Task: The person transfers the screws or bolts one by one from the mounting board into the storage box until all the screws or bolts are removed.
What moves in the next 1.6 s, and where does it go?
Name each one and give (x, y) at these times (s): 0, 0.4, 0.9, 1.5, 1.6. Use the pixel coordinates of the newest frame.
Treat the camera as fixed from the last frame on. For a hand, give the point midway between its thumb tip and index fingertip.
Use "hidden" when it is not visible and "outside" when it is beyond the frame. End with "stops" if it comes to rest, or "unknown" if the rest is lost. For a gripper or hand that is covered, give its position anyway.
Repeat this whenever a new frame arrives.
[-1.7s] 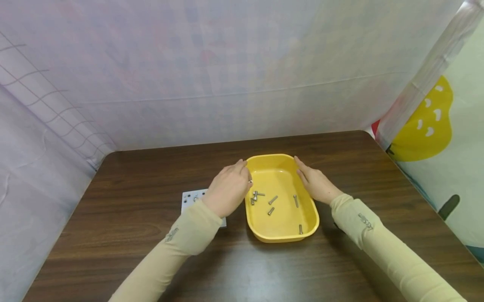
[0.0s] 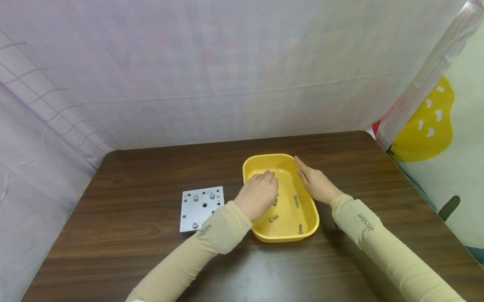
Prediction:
left hand: (282, 186) (278, 188) (255, 185) (227, 186) (223, 188)

